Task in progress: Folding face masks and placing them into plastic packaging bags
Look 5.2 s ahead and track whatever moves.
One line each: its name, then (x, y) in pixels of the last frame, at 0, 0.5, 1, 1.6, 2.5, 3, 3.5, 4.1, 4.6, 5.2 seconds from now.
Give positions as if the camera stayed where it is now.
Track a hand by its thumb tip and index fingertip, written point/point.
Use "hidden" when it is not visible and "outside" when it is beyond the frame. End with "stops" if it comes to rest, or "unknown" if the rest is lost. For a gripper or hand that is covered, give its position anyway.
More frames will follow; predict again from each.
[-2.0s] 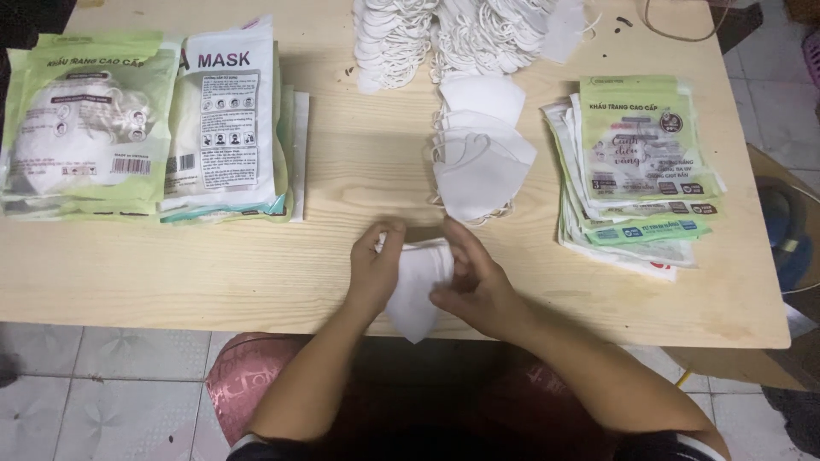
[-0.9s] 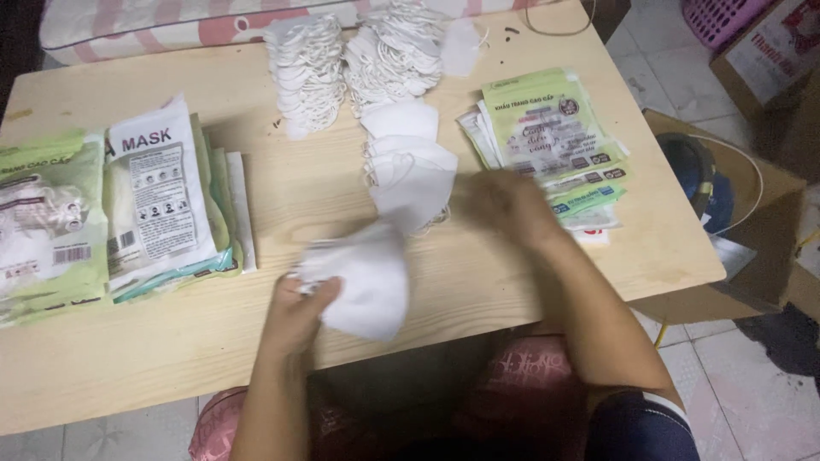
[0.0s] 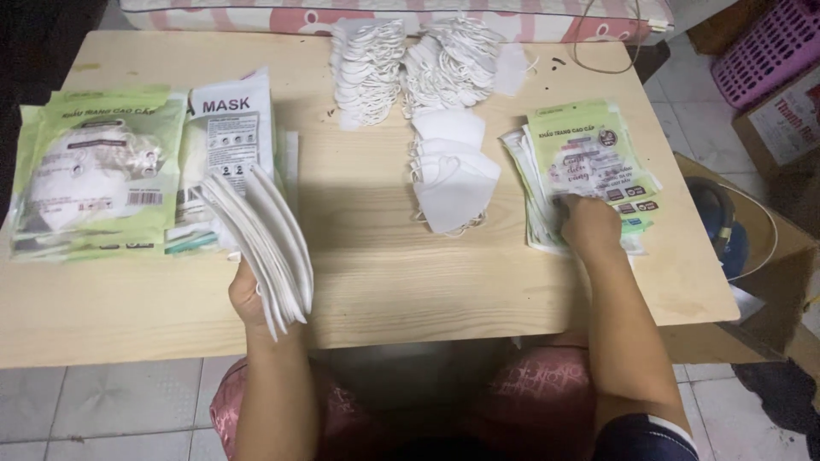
stack of folded white face masks: (265, 250) (268, 252) (271, 254) (281, 250) (296, 253) (437, 288) (452, 292) (495, 242) (494, 229) (488, 232)
green and clear plastic mask bag: (587, 156) (584, 154) (584, 154) (562, 155) (376, 300) (368, 296) (368, 296) (372, 285) (361, 284) (366, 280)
left hand: (261, 252)/(278, 230) (258, 254)/(274, 231) (261, 254)/(275, 230) (280, 242)/(293, 220) (274, 243)/(283, 219) (421, 275)/(421, 262) (427, 263)/(422, 255) (443, 305)/(430, 283) (407, 265)/(407, 259) (430, 273)/(406, 251)
right hand: (574, 218)/(568, 206) (556, 212)/(555, 206) (538, 217)/(550, 195) (552, 213)/(550, 200) (342, 205)/(334, 208) (467, 302)/(439, 270) (471, 281)/(458, 271) (513, 243)/(504, 215) (513, 240)/(506, 206) (508, 243)/(504, 216)

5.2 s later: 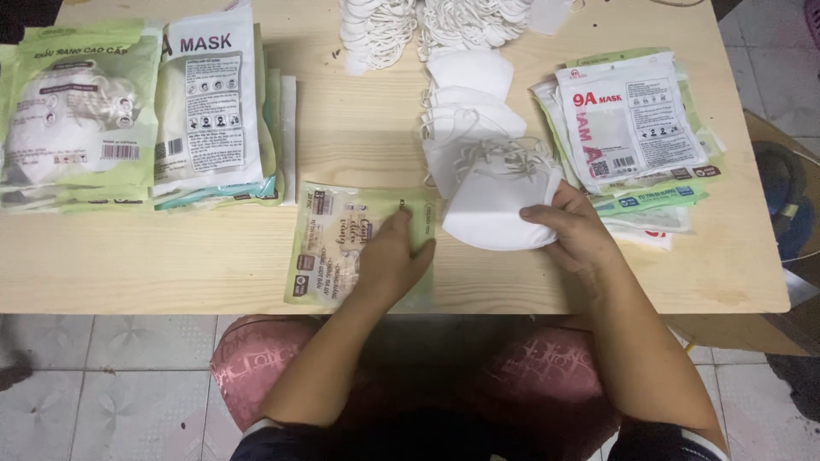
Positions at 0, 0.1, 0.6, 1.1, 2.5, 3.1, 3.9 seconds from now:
stack of folded white face masks: (501, 201) (499, 202) (497, 204) (499, 205) (442, 240) (441, 236) (432, 253)
green and clear plastic mask bag: (363, 247) (363, 248) (361, 246) (349, 235) (360, 238) (349, 240) (378, 241)
left hand: (432, 243)/(408, 217) (428, 244)/(409, 216) (439, 251)/(414, 229) (396, 233)/(399, 207) (400, 233)/(404, 210) (410, 244)/(410, 203) (425, 253)/(427, 212)
right hand: (522, 215)/(521, 183) (520, 215)/(518, 184) (516, 215)/(515, 187) (517, 216)/(518, 190) (475, 248)/(458, 220) (456, 245)/(445, 227) (433, 264)/(428, 252)

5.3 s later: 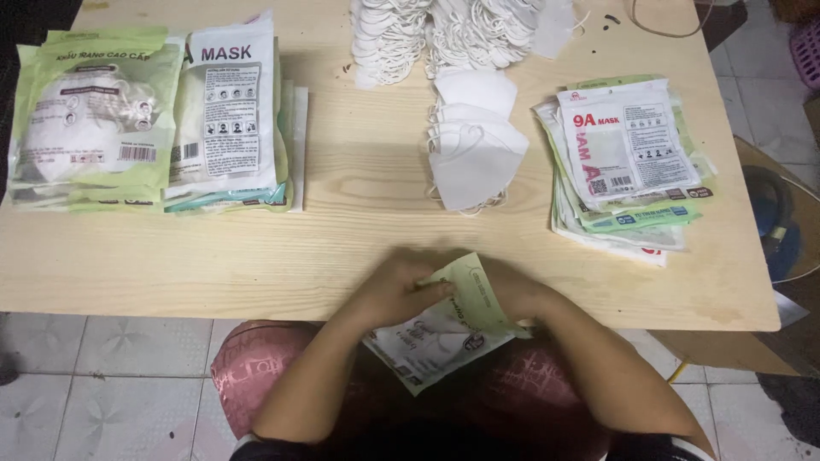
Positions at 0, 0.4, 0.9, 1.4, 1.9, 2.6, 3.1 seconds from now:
stack of folded white face masks: (443, 327) (444, 267) (453, 281) (478, 259) (495, 243) (458, 245) (435, 218)
green and clear plastic mask bag: (443, 323) (447, 256) (454, 272) (481, 240) (503, 217) (461, 228) (420, 188)
left hand: (456, 287)/(471, 268) (391, 223)/(408, 224) (417, 234)/(423, 233) (430, 245)/(442, 243) (429, 255)/(442, 259) (434, 252)/(431, 247) (404, 242)/(405, 245)
right hand: (460, 293)/(445, 268) (554, 197)/(552, 167) (484, 240)/(485, 223) (525, 199)/(521, 192) (558, 176)/(551, 180) (481, 242)/(489, 228) (465, 250)/(521, 166)

